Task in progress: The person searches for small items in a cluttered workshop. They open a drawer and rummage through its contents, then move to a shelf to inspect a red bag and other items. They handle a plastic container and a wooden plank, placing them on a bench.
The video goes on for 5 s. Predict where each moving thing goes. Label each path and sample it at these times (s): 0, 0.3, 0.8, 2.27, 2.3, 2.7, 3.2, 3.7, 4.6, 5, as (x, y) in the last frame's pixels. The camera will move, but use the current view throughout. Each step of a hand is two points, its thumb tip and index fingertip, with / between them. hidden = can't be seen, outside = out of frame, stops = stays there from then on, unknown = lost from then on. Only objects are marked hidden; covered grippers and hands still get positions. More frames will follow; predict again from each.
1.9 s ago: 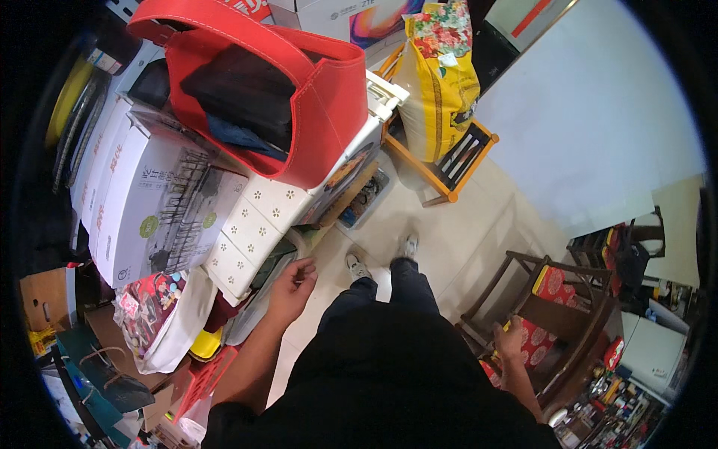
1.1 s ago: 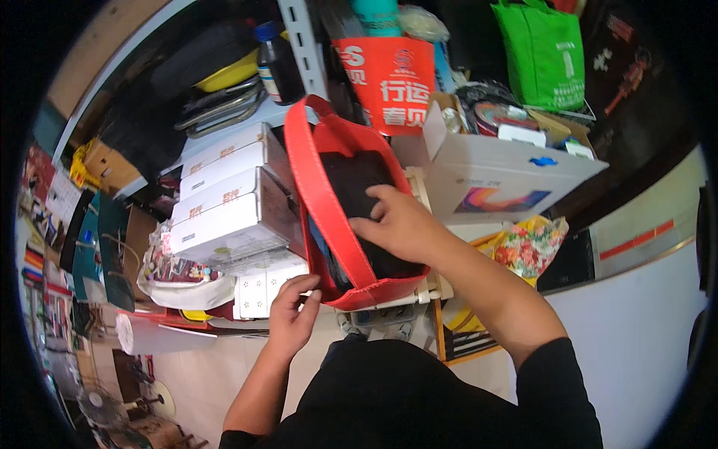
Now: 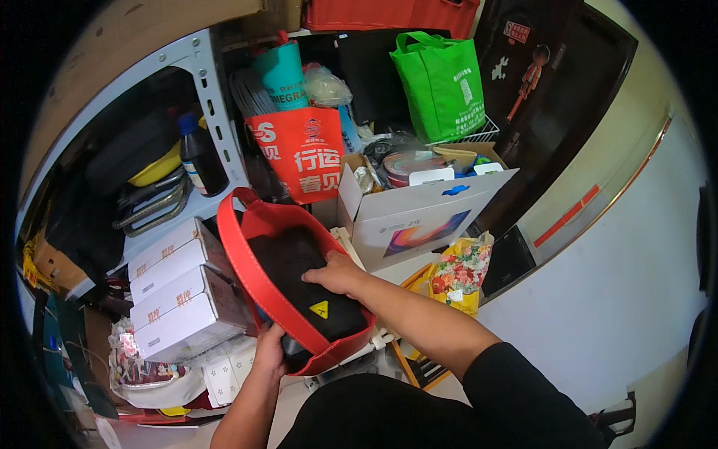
black plastic tool case: (305, 286) (299, 291) (304, 268) (379, 241) (377, 242) (345, 251) (342, 301) hidden hidden hidden
navy fabric tool bag: (268, 306) (268, 306) (268, 306) (290, 280) (289, 278) (254, 299) (270, 310) (272, 290) (284, 295) (272, 300)
left hand: (287, 317)/(291, 312) (269, 317)/(285, 312) (314, 319)/(319, 298) (256, 275)/(260, 276) (251, 273)/(256, 273) (231, 251)/(241, 254) (251, 234)/(261, 236) (236, 237)/(236, 239) (266, 307)/(259, 280) (265, 351)/(266, 326)
right hand: (306, 276)/(320, 266) (305, 274)/(297, 284) (361, 258)/(345, 249) (434, 257)/(411, 240) (430, 255)/(408, 239) (372, 251)/(366, 233) (320, 294)/(317, 264) (324, 291)/(332, 278) (351, 276)/(333, 266) (341, 282)/(319, 269)

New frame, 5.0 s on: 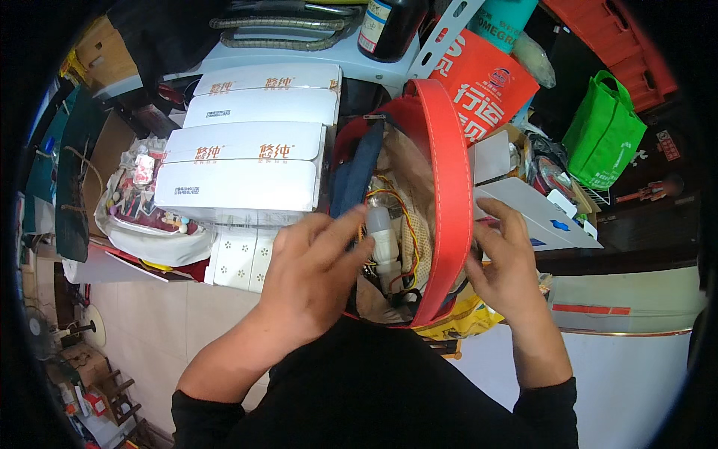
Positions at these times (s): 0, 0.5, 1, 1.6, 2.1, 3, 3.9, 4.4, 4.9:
navy fabric tool bag: (387, 219) (381, 221) (382, 223) (384, 222) (387, 218) (381, 221) (385, 219) (390, 227) (399, 228)
small white plastic bottle: (381, 233) (410, 211) (437, 203) (429, 228) (423, 247) hidden hidden hidden (428, 212)
left hand: (342, 272)/(366, 245) (321, 311)/(336, 297) (323, 308)/(342, 292) (317, 292)/(339, 276) (324, 290)/(347, 275) (324, 289)/(347, 274) (329, 301)/(349, 285) (341, 321)/(355, 313) (344, 328)/(356, 321)
right hand: (471, 249)/(464, 222) (405, 274)/(402, 256) (413, 262)/(402, 232) (414, 257)/(409, 219) (428, 276)/(412, 237) (377, 236)/(377, 218) (389, 256)/(373, 225) (432, 244)/(415, 227) (435, 289)/(425, 270)

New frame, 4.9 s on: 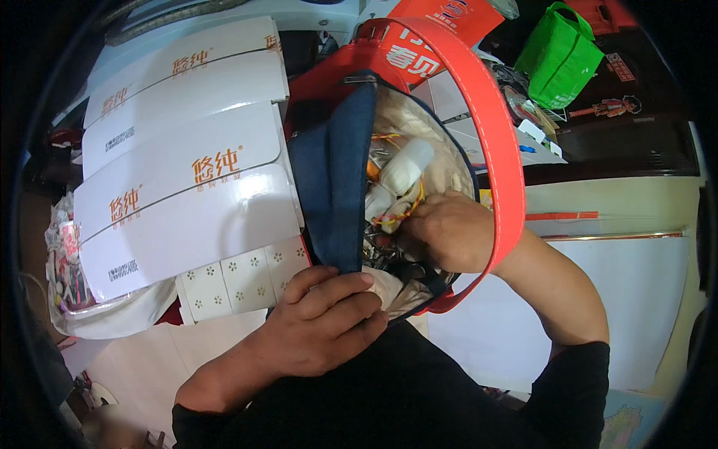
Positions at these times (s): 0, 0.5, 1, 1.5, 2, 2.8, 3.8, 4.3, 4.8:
navy fabric tool bag: (379, 196) (379, 196) (364, 197) (377, 222) (378, 223) (378, 223) hidden hidden hidden
cream knit work glove: hidden (405, 167) (403, 186) (394, 205) (394, 205) hidden hidden hidden hidden
left hand: (364, 331)/(376, 323) (356, 330)/(373, 323) (342, 312)/(364, 304) (279, 369)/(266, 358) (278, 411)/(274, 411) outside/(202, 444) (124, 447)/(127, 445) (85, 417)/(87, 414) unknown
right hand: (433, 250)/(416, 232) (447, 221)/(412, 168) (429, 231)/(410, 205) (490, 210)/(485, 199) (297, 351)/(285, 336) (210, 339)/(215, 333) unknown

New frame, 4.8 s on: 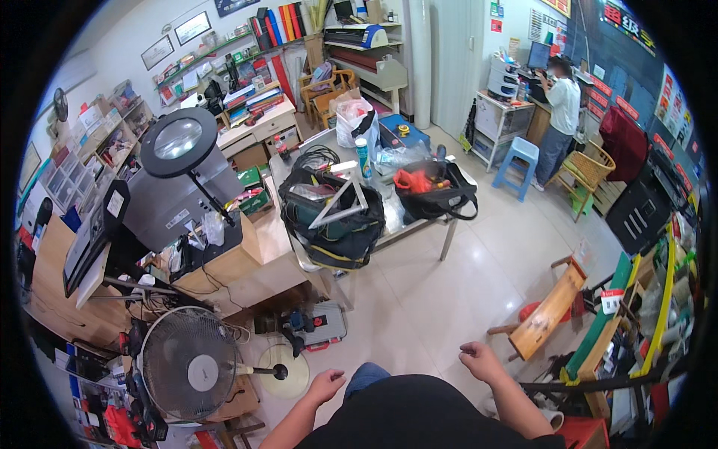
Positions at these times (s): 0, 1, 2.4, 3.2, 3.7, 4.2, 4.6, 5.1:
left hand: (343, 379)/(341, 374) (387, 197)/(390, 192) (566, 185)/(568, 186) (589, 205)/(590, 206) (595, 206)/(597, 207) (600, 212)/(603, 213) stops
right hand: (460, 355)/(461, 348) (475, 339)/(475, 345) (543, 298)/(538, 302) (557, 315)/(552, 320) (537, 319)/(531, 323) (546, 323)/(540, 328) (539, 322)/(533, 327) (539, 321)/(533, 325)

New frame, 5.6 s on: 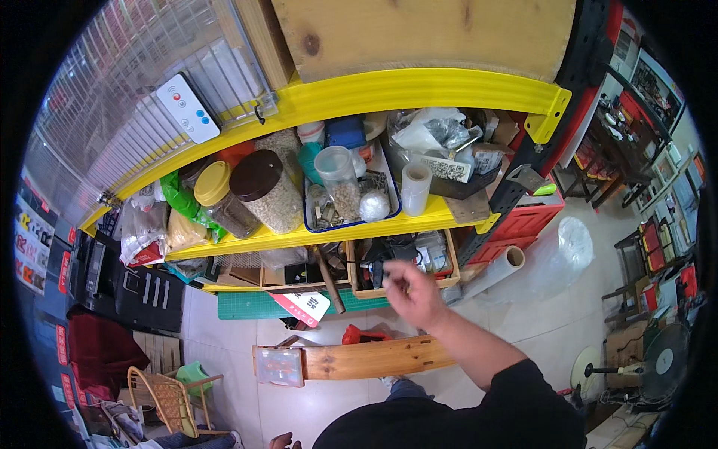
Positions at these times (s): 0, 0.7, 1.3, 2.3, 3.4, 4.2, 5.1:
small thin metal bit: hidden hidden hidden hidden (376, 213) outside outside
left hand: (297, 444)/(288, 434) (307, 446)/(298, 438) (308, 448)/(299, 440) (316, 444)/(307, 436) (313, 443)/(306, 436) outside outside
right hand: (387, 287)/(389, 272) (386, 184)/(384, 185) (383, 175)/(382, 161) (416, 209)/(408, 203) (384, 213)/(383, 209) outside outside

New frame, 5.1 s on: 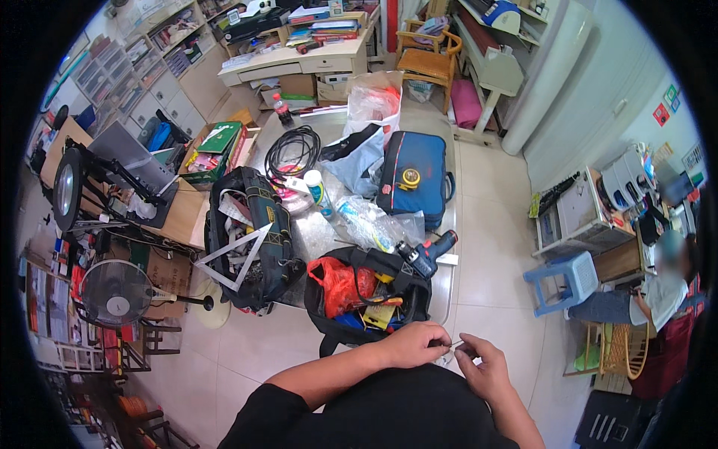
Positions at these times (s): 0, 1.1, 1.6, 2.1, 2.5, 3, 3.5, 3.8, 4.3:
clear plastic box with orange latches: (511, 434) (511, 434) (511, 434) (502, 434) (491, 428) (496, 426) (495, 426) (502, 432) (500, 433)
small thin metal bit: (455, 345) (568, 315) (542, 386) (547, 376) hidden hidden hidden hidden hidden
left hand: (445, 351)/(446, 344) (553, 313)/(555, 309) (540, 383)/(543, 380) (545, 380)/(543, 377) (535, 394)/(533, 391) (523, 414)/(524, 414) (522, 413)/(523, 411) (530, 420)/(531, 419) (527, 419)/(527, 419)
right hand: (457, 356)/(464, 335) (572, 331)/(570, 328) (538, 413)/(534, 412) (502, 422)/(498, 421) (493, 421)/(485, 414) (490, 425)/(489, 422) (491, 424)/(490, 419) (495, 427)/(493, 426) (494, 425)/(493, 425)

